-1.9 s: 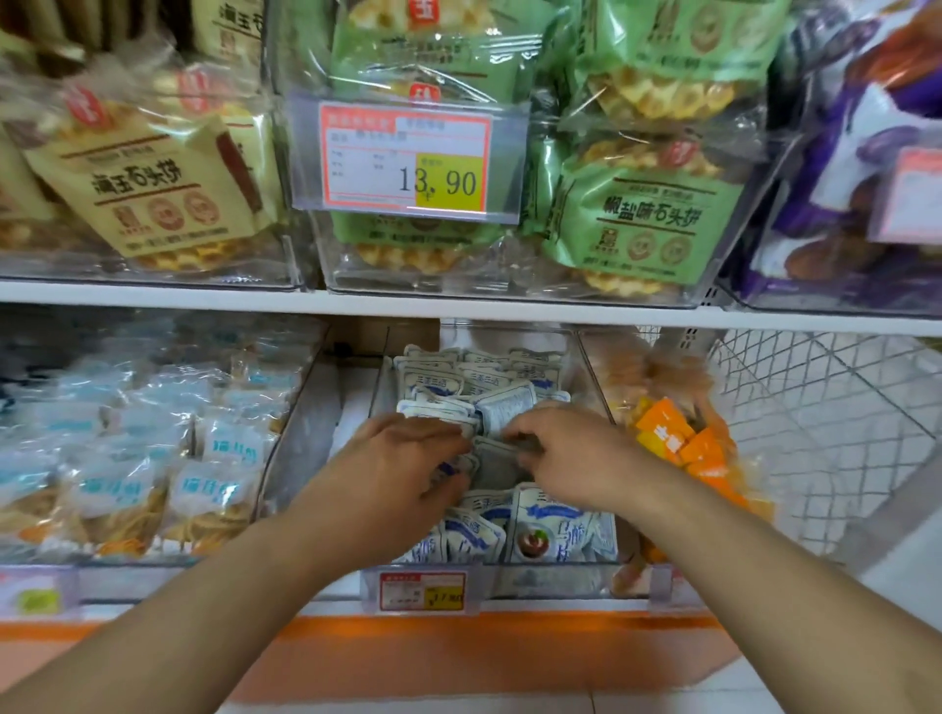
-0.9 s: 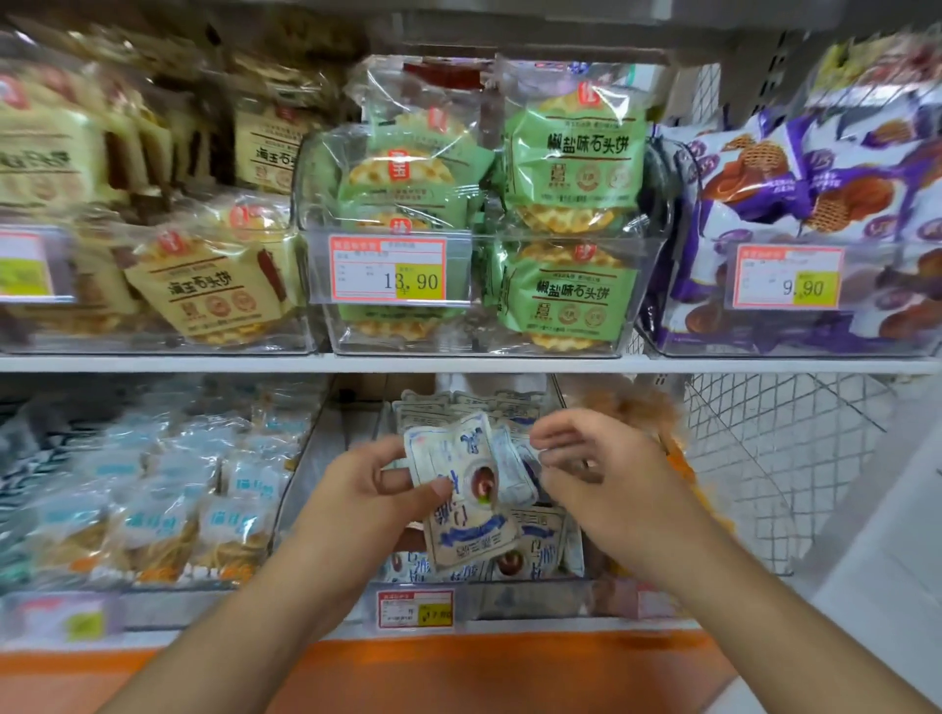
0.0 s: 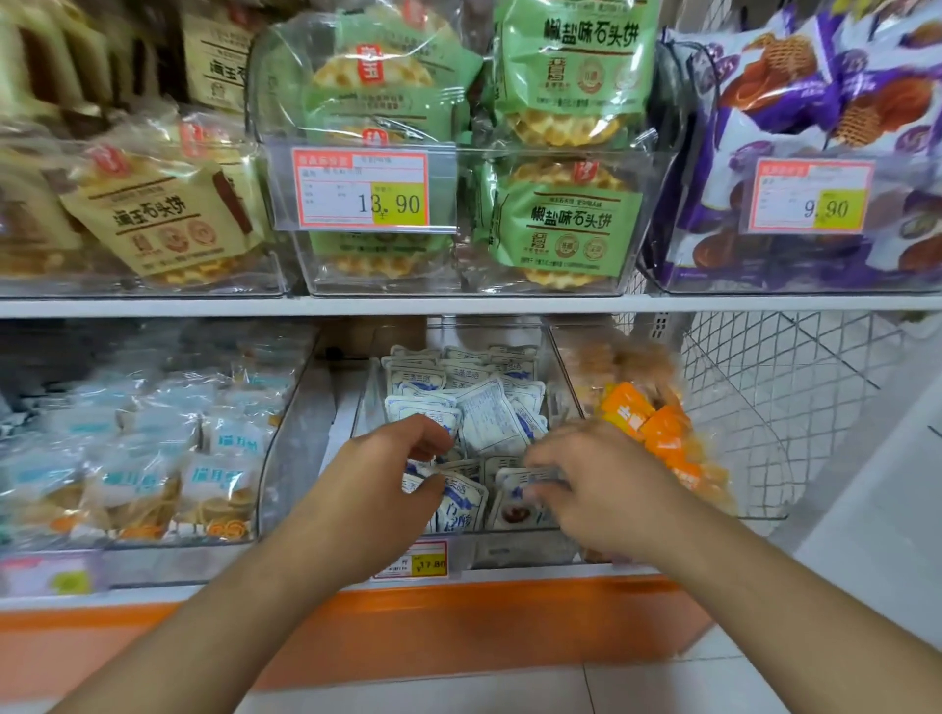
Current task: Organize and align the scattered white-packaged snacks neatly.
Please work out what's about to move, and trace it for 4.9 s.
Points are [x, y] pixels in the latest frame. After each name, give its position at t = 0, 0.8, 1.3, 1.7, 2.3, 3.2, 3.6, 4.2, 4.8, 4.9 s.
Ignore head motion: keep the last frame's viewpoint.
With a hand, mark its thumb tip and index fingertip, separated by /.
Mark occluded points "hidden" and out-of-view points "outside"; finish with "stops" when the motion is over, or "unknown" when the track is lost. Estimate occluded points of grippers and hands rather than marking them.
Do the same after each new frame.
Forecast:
white and blue plum snack packet: [493, 417] [493, 417] [493, 417] [476, 409] [480, 421] [439, 426] [493, 439] [537, 409] [519, 465] [518, 484]
white and blue plum snack packet: hidden hidden hidden hidden hidden [388, 412] [417, 421] [413, 432] [421, 507] [427, 516]
left hand: [441, 469]/[455, 441] [447, 444]/[455, 447] [473, 463]/[472, 469] [456, 457]/[461, 461] [456, 456]/[469, 458] [417, 429]/[413, 420] [446, 426]/[445, 401] [426, 422]/[425, 416] [421, 495]/[436, 482] [427, 502]/[428, 494]
right hand: [524, 484]/[540, 487] [489, 466]/[477, 411] [523, 446]/[512, 419] [489, 425]/[492, 357] [490, 435]/[485, 387] [467, 486]/[441, 452] [480, 448]/[509, 389] [541, 439]/[539, 400] [519, 466]/[526, 461] [534, 481]/[561, 493]

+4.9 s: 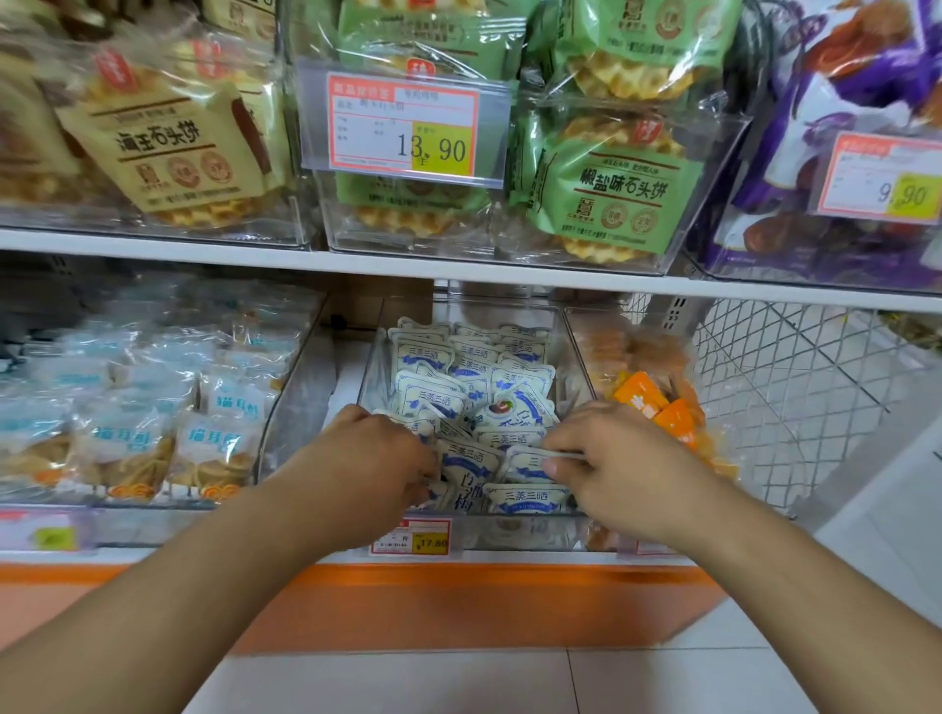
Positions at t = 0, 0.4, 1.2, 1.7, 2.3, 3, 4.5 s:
left hand: [433, 479]/[434, 471] [485, 491]/[483, 409] [492, 501]/[506, 446] [472, 514]/[508, 458] [461, 440]/[469, 389] [470, 449]/[485, 434] [427, 410]/[416, 409]
right hand: [546, 465]/[574, 478] [538, 484]/[571, 493] [508, 449]/[523, 467] [476, 418]/[517, 379] [524, 434]/[498, 435] [473, 422]/[459, 412] [480, 390]/[468, 386]

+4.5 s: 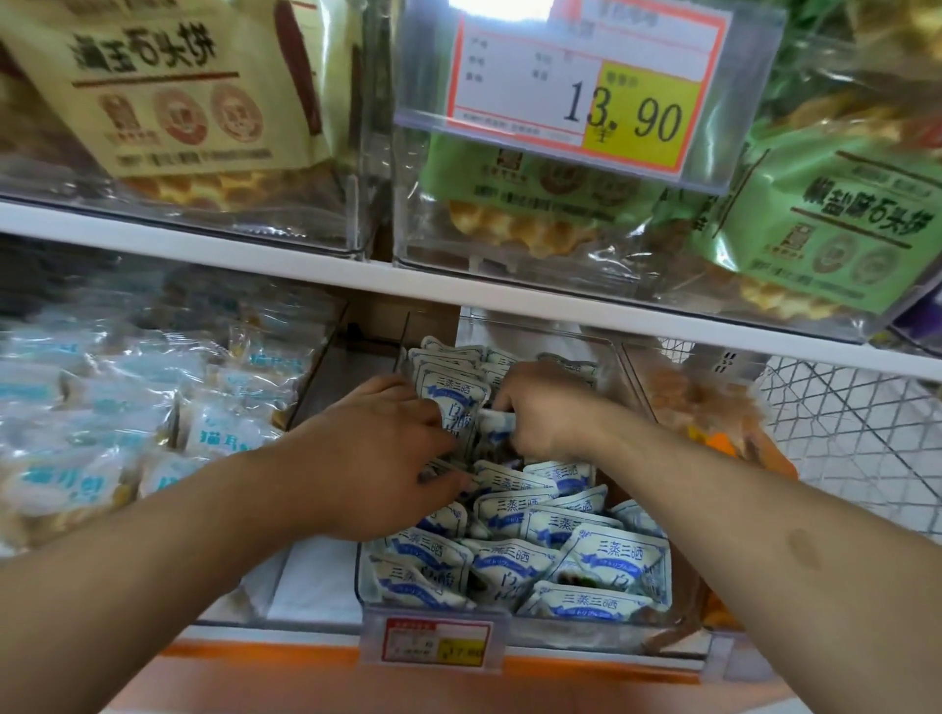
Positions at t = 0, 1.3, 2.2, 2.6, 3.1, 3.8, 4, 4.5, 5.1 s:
left hand: [473, 471]/[449, 458] [469, 471]/[489, 446] [468, 470]/[488, 447] [469, 472]/[487, 450] [469, 472]/[477, 454] [459, 470]/[467, 462] [458, 468]/[469, 459] [457, 458]/[472, 419] [512, 467]/[502, 474]
right hand: [521, 435]/[506, 428] [572, 459]/[588, 443] [561, 479]/[575, 446] [571, 462]/[561, 427] [506, 477]/[507, 479] [521, 448]/[511, 446] [529, 445]/[518, 443] [550, 485]/[542, 451] [591, 523]/[581, 478]

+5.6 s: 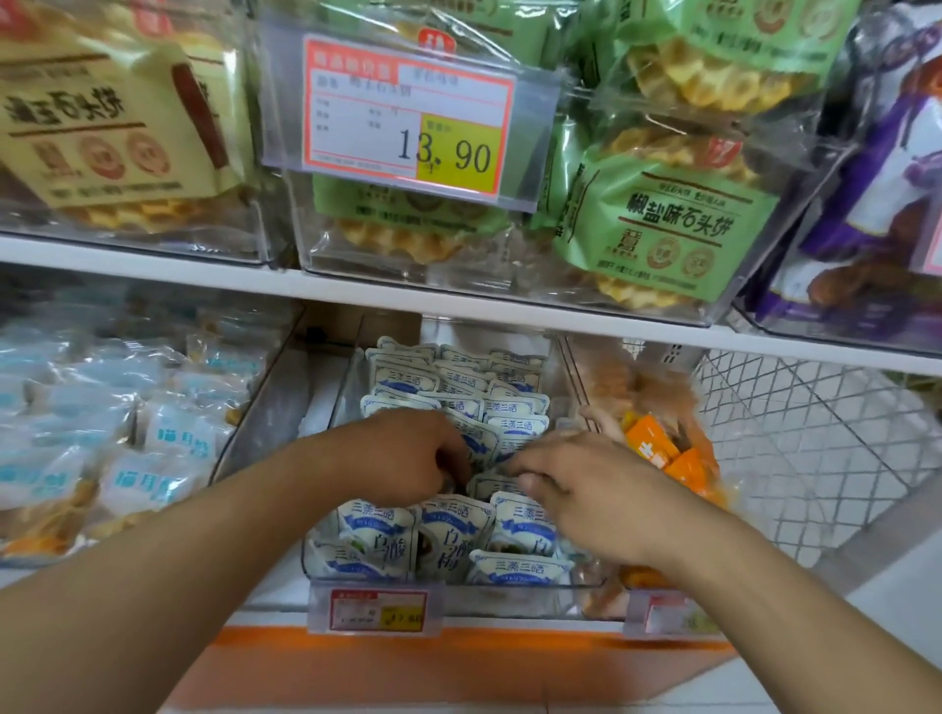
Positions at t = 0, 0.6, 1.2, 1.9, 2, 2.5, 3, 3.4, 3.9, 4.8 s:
white and blue plum snack packet: [576, 492] [576, 492] [576, 492] [587, 481] [576, 471] [554, 471] [569, 454] [550, 528] [527, 548] [526, 545]
white and blue plum snack packet: hidden hidden hidden hidden hidden hidden [484, 391] [413, 457] [440, 533] [439, 536]
left hand: [448, 475]/[474, 484] [472, 475]/[459, 495] [453, 440]/[483, 423] [593, 582]/[575, 431] [587, 544]/[576, 424] [536, 497]/[535, 499] [520, 449]/[513, 402] [432, 518]/[446, 510] [438, 480]/[455, 485] [463, 517]/[448, 482]
right hand: [525, 466]/[512, 466] [511, 480]/[530, 480] [543, 469]/[526, 442] [611, 417]/[612, 430] [611, 419]/[619, 435] [550, 471]/[550, 422] [563, 452]/[560, 426] [557, 485]/[540, 473] [543, 528]/[541, 515] [524, 531]/[529, 495]

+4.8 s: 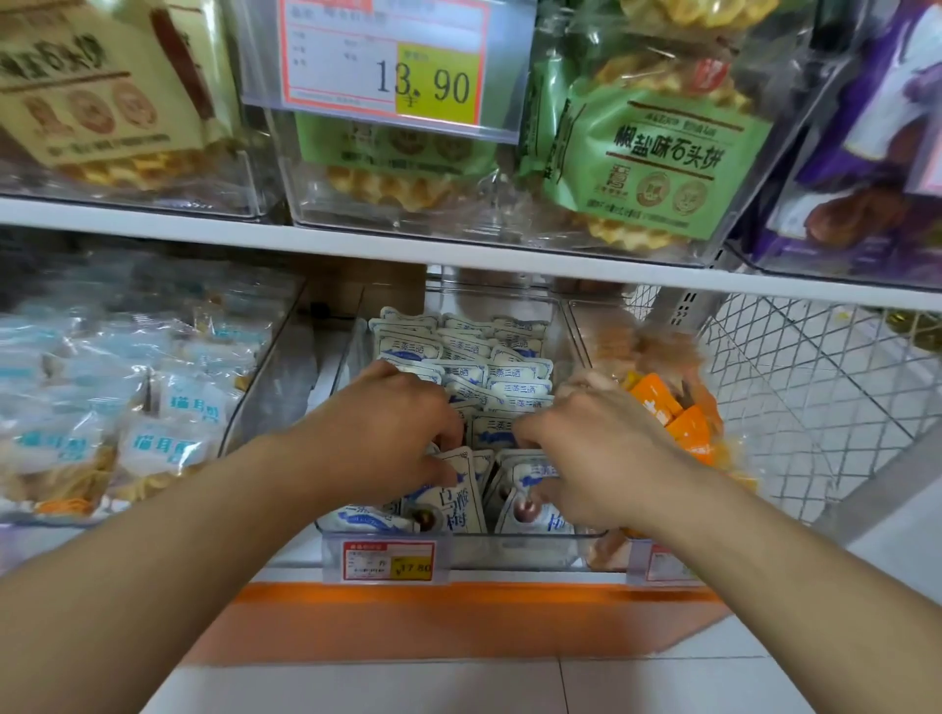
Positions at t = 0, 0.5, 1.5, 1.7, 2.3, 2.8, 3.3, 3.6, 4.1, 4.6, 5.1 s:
white and blue plum snack packet: [368, 521] [368, 521] [368, 521] [368, 521] [368, 521] [368, 521] [368, 521] [368, 521] [368, 521] [368, 521] [416, 479]
left hand: [467, 473]/[453, 442] [461, 486]/[451, 456] [449, 490]/[446, 460] [447, 488]/[446, 456] [445, 471]/[454, 394] [405, 418]/[419, 377] [389, 411]/[417, 384] [389, 409]/[417, 386] [388, 413]/[416, 391] [389, 418]/[419, 394] [368, 408]/[404, 389]
right hand: [528, 486]/[532, 452] [513, 516]/[483, 400] [517, 503]/[463, 446] [529, 501]/[486, 441] [551, 487]/[502, 402] [472, 415]/[472, 391] [480, 415]/[463, 404] [472, 419]/[448, 406] [481, 417]/[467, 397] [453, 426]/[454, 386] [370, 502]/[375, 482]

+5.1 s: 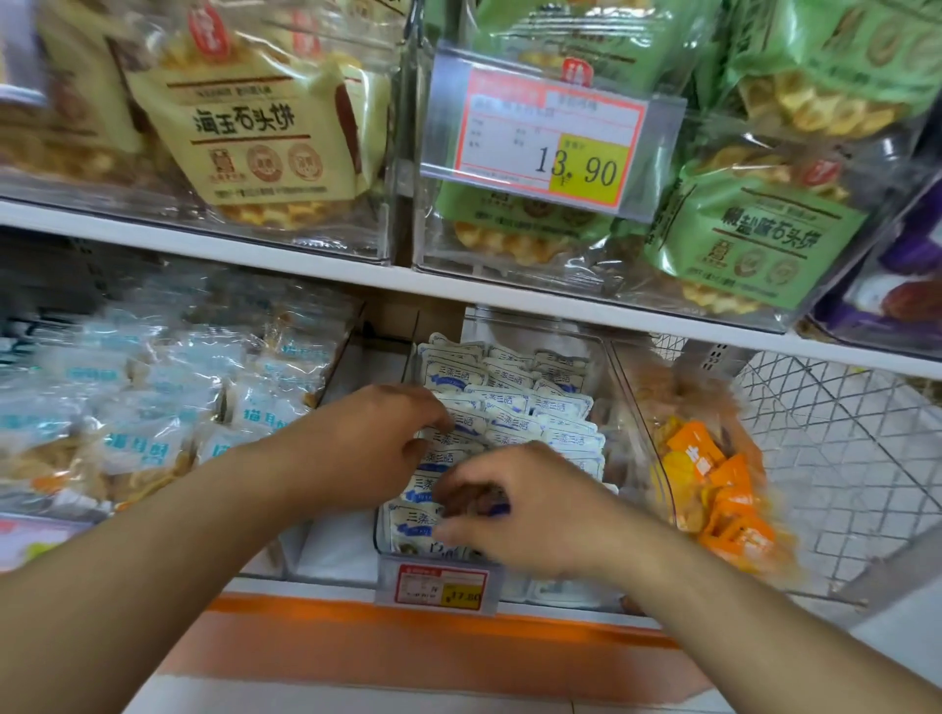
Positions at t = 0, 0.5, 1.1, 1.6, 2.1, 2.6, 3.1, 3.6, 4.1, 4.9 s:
white and blue plum snack packet: [474, 508] [498, 535] [497, 535] [511, 546] [521, 547] [521, 547] [521, 547] [521, 547] [521, 547] hidden
left hand: [429, 434]/[462, 418] [424, 434]/[455, 387] [424, 426]/[428, 350] [426, 426]/[429, 350] [422, 433]/[421, 386] [434, 434]/[424, 372] [425, 413]/[429, 371] [418, 410]/[424, 351] [418, 412]/[416, 359] [425, 411]/[431, 372]
right hand: [433, 528]/[434, 508] [511, 533]/[517, 532] [507, 524]/[550, 523] [512, 536]/[517, 538] [458, 455]/[462, 383] [425, 506]/[438, 406] [426, 549]/[440, 420] [431, 500]/[447, 391] [513, 479]/[508, 451] [445, 508]/[455, 456]

